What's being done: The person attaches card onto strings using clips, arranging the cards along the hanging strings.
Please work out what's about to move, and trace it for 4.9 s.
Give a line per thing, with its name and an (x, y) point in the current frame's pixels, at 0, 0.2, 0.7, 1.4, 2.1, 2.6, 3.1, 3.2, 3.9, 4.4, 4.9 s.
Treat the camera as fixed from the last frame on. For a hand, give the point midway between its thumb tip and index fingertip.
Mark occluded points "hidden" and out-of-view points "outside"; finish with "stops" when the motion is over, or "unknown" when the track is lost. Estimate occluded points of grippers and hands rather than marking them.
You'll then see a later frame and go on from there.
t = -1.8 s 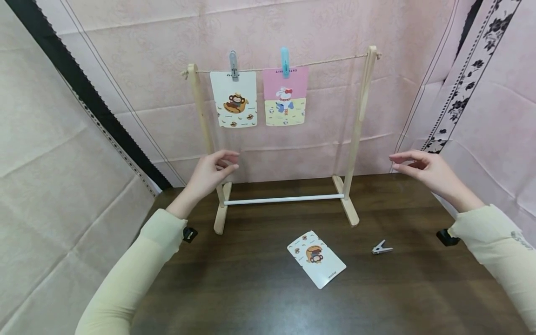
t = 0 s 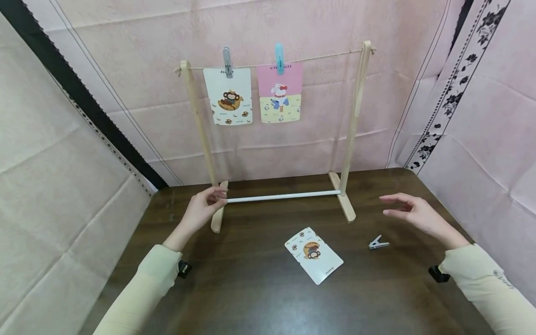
left hand: (226, 195) (230, 197) (240, 199) (258, 202) (281, 210) (297, 218) (307, 230) (309, 233) (308, 239) (308, 243) (305, 244)
right hand: (380, 205) (376, 212) (376, 223) (375, 233) (376, 236) (376, 239) (377, 239) (377, 239) (379, 242) stops

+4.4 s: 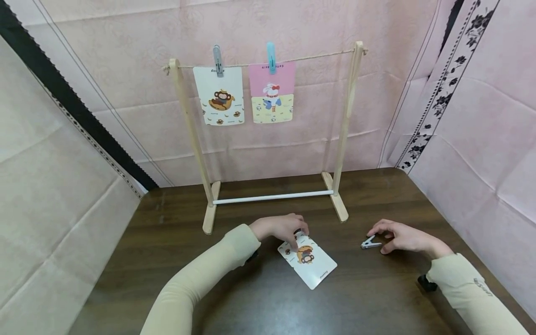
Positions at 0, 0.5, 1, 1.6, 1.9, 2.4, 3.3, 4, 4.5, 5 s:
white monkey picture card: (307, 260) (307, 261) (306, 261) (307, 261) (307, 264) (306, 264) (302, 263) (303, 258) (305, 242) (311, 217)
gray plastic clip: (370, 244) (370, 243) (370, 243) (370, 243) (369, 243) (368, 243) (366, 231) (364, 219) (366, 213) (369, 201)
left hand: (301, 243) (299, 245) (299, 245) (299, 245) (299, 248) (297, 249) (295, 247) (295, 241) (294, 225) (295, 206)
right hand: (373, 243) (373, 243) (372, 242) (371, 242) (371, 241) (370, 241) (366, 230) (365, 219) (366, 212) (369, 201)

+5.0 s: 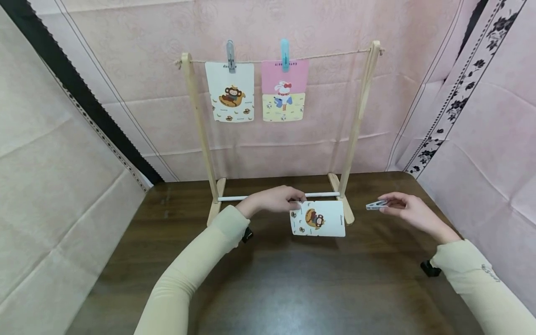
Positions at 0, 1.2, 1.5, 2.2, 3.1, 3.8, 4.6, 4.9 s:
white monkey picture card: (317, 219) (327, 149) (330, 138) (333, 120) (329, 98) (333, 90) (339, 91) (341, 90)
gray plastic clip: (377, 205) (398, 167) (404, 154) (411, 130) (423, 96) (429, 66) (410, 39) (403, 29)
left hand: (302, 207) (303, 157) (304, 149) (306, 136) (308, 118) (313, 109) (322, 112) (323, 111)
right hand: (378, 204) (400, 165) (406, 152) (413, 129) (427, 94) (434, 63) (416, 35) (410, 23)

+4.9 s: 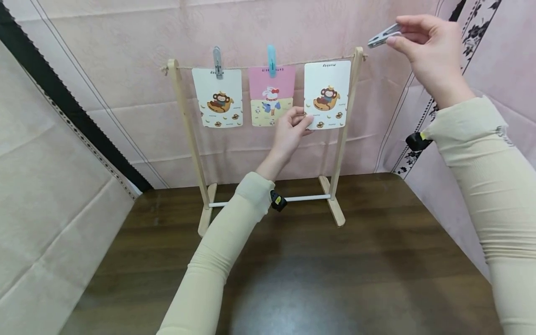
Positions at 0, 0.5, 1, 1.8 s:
gray plastic clip: (384, 36) (372, 30) (360, 39) hidden
right hand: (390, 31) (377, 21) (363, 29) unknown

